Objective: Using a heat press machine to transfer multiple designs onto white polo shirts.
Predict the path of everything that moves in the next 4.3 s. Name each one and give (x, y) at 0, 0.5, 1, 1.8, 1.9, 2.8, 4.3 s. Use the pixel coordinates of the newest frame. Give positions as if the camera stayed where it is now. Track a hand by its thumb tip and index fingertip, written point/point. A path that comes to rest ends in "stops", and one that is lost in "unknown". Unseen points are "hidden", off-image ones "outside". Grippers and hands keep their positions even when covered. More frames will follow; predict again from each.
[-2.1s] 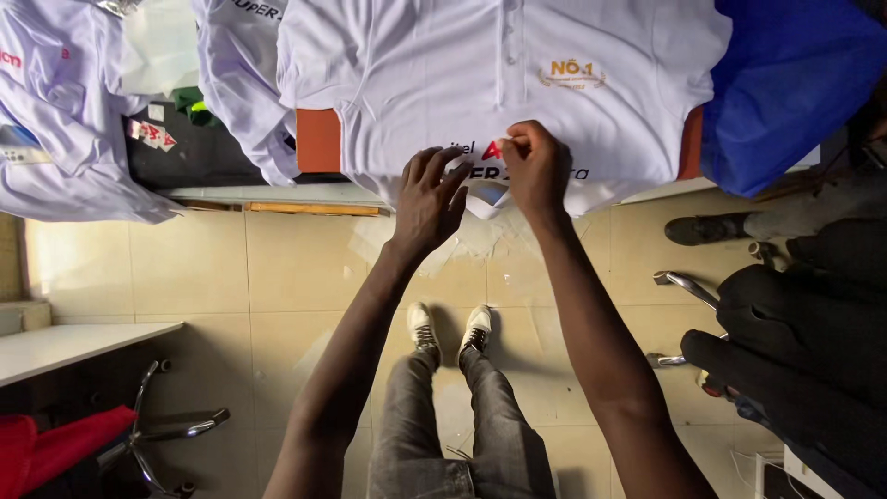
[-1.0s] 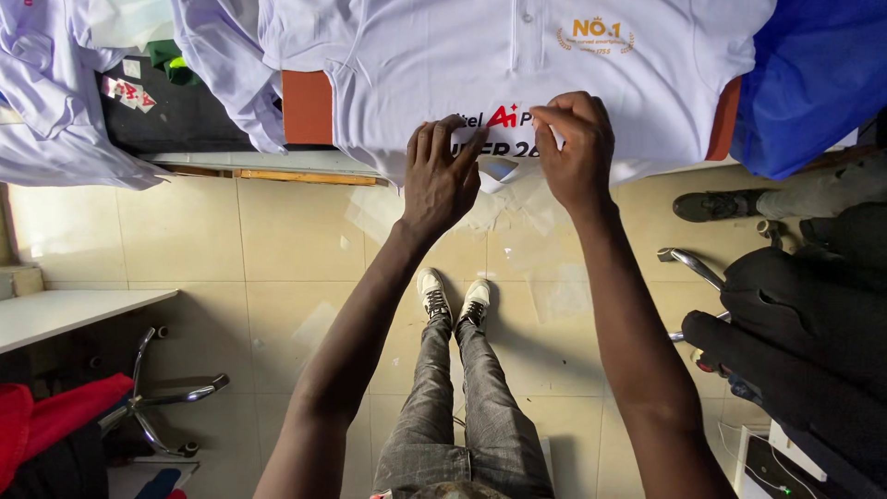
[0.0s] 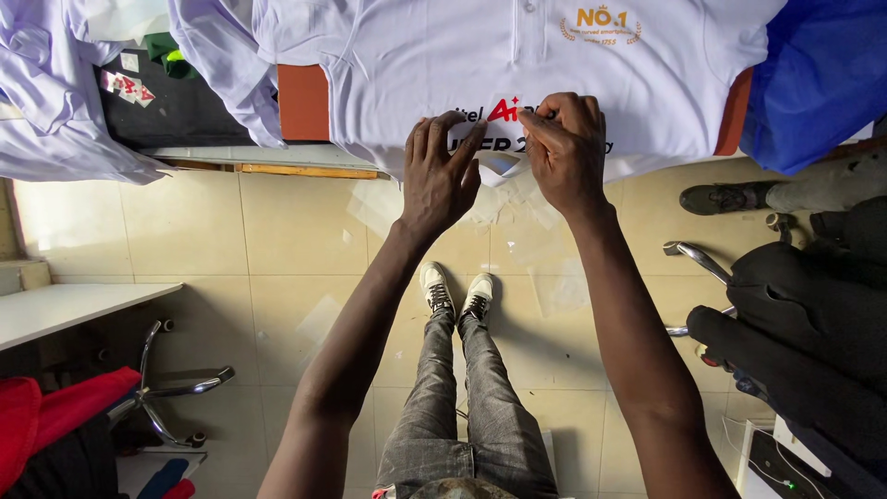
left hand: (466, 158)/(482, 121) (464, 157)/(483, 122) (460, 157)/(477, 128) (442, 164)/(440, 120) (461, 171)/(477, 149) unknown
right hand: (532, 124)/(515, 114) (531, 124)/(515, 114) (538, 131)/(519, 117) (618, 130)/(613, 124) (614, 122)/(606, 122) unknown

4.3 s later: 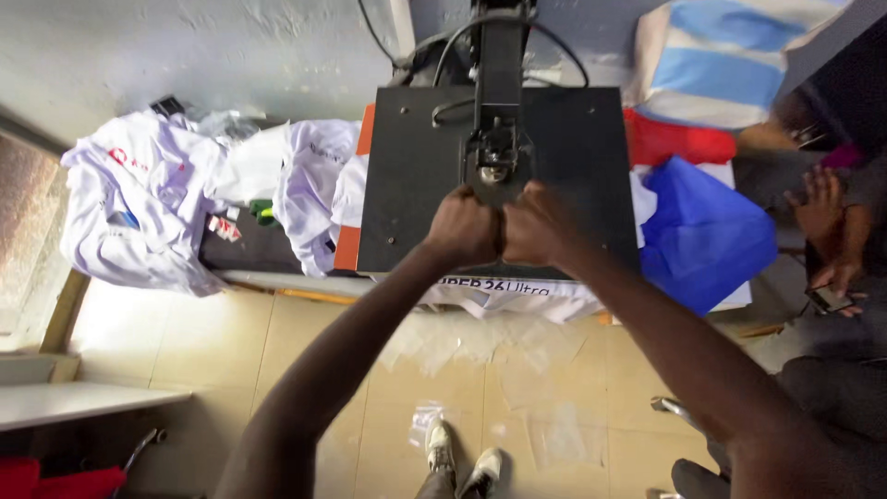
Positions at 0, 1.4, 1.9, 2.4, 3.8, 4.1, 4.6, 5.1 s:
left hand: (491, 235)/(480, 239) (494, 240)/(486, 240) (498, 244)/(488, 241) (495, 240)/(491, 238) (503, 130)/(481, 174) (500, 125)/(488, 164) (500, 122)/(472, 161) (490, 140)/(485, 158)
right hand: (487, 241)/(515, 241) (498, 255)/(504, 243) (499, 260)/(504, 246) (497, 253)/(504, 248) (496, 143)/(512, 178) (500, 131)/(511, 170) (501, 127)/(508, 164) (505, 134)/(509, 157)

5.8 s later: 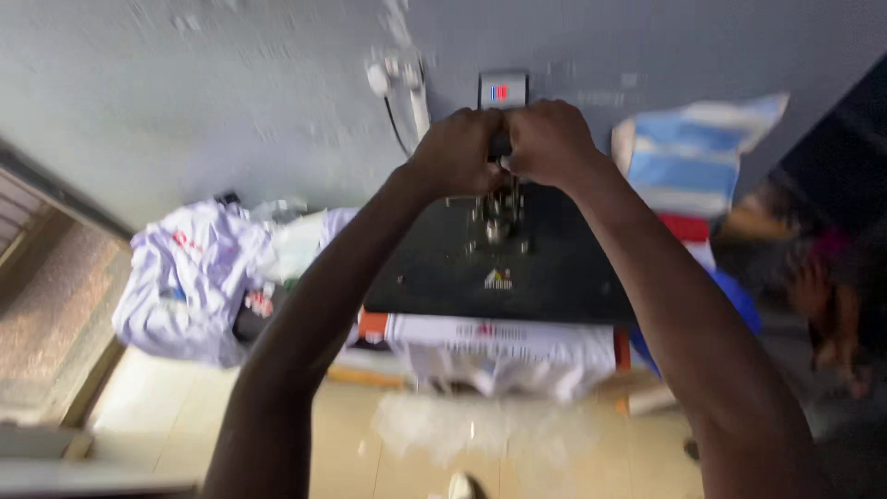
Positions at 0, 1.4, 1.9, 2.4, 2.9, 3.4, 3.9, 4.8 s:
white polo shirt with itel and NO.1 prints: (496, 349) (496, 349) (496, 349) (498, 316) (479, 303) stops
black heat press lid with lever handle: (496, 243) (489, 196) hidden hidden hidden hidden hidden hidden
left hand: (501, 167)/(505, 136) (481, 114)/(489, 115) (416, 359)/(400, 348) (415, 384)/(414, 382) (429, 346)/(432, 333) stops
right hand: (494, 138)/(528, 155) (501, 112)/(498, 113) (581, 380)/(597, 371) (574, 426)/(574, 424) (473, 329)/(470, 323) (477, 340)/(472, 330) (481, 329)/(477, 326) (471, 337)/(469, 337)

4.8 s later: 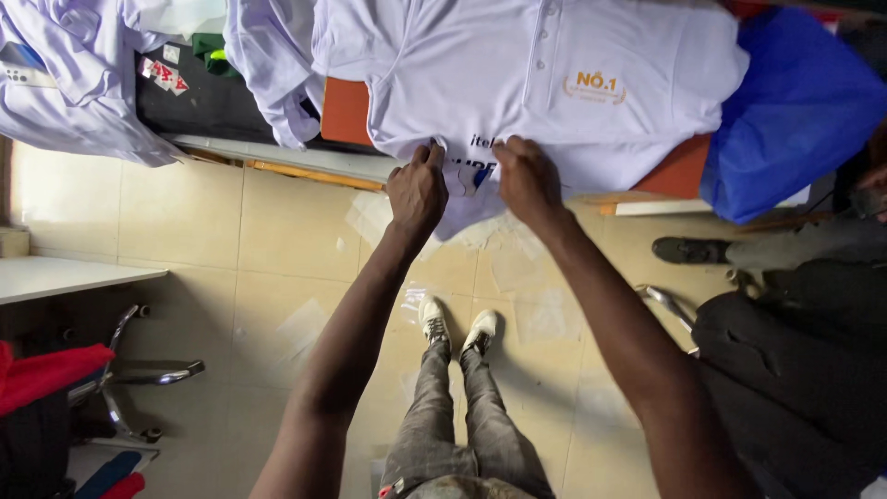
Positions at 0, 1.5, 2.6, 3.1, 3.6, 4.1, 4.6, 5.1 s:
black heat press lid with lever handle: hidden hidden hidden hidden outside outside outside (609, 17)
small clear Ai logo transfer film: hidden (508, 152) (582, 190) hidden hidden hidden hidden hidden
left hand: (433, 173)/(440, 148) (469, 175)/(482, 154) (469, 177)/(481, 151) (456, 181)/(442, 136) outside unknown
right hand: (496, 156)/(493, 155) (499, 154)/(513, 151) (585, 195)/(585, 180) (684, 178)/(686, 182) outside unknown

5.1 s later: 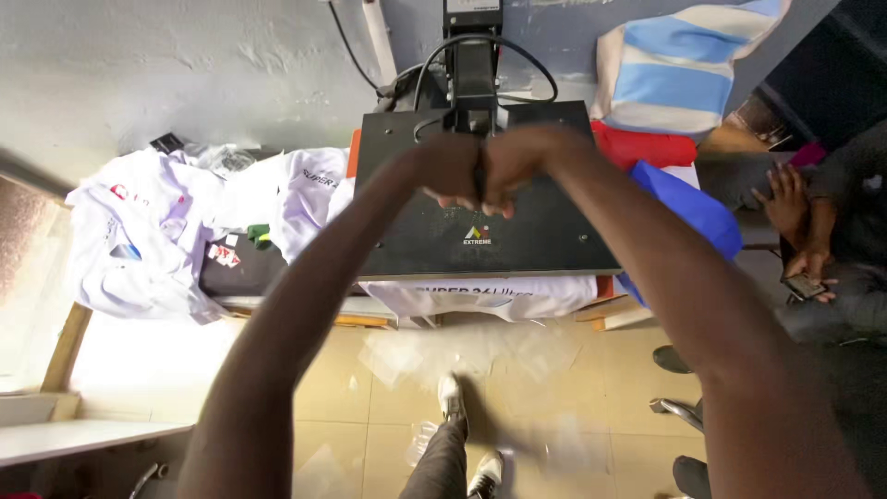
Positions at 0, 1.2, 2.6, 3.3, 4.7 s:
white polo shirt with itel and NO.1 prints: (478, 295) (478, 295) (478, 295) hidden (468, 239)
black heat press lid with lever handle: (478, 191) (477, 180) (479, 186) (479, 139) (487, 135)
left hand: (449, 207)/(460, 195) (473, 219)/(446, 179) (480, 179)/(476, 161) outside (388, 274)/(363, 258)
right hand: (484, 223)/(493, 221) (475, 197)/(507, 162) (475, 176)/(497, 172) outside (511, 275)/(516, 263)

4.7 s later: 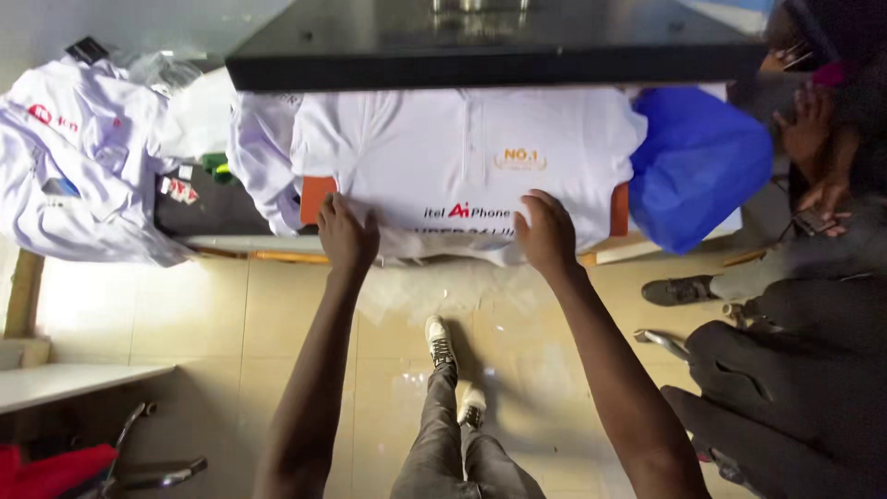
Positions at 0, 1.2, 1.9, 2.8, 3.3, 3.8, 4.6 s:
white polo shirt with itel and NO.1 prints: (468, 173) (530, 312) (445, 303) (466, 311) (476, 268) (464, 174) (475, 168)
left hand: (372, 215)/(341, 197) (491, 275)/(470, 227) (455, 285)/(453, 270) (312, 279)/(321, 266) (243, 274)/(257, 258) unknown
right hand: (517, 215)/(523, 201) (567, 256)/(545, 223) (470, 331)/(484, 259) (616, 245)/(621, 245) (689, 275)/(700, 264) (605, 121)/(628, 111) (586, 243)/(589, 257)

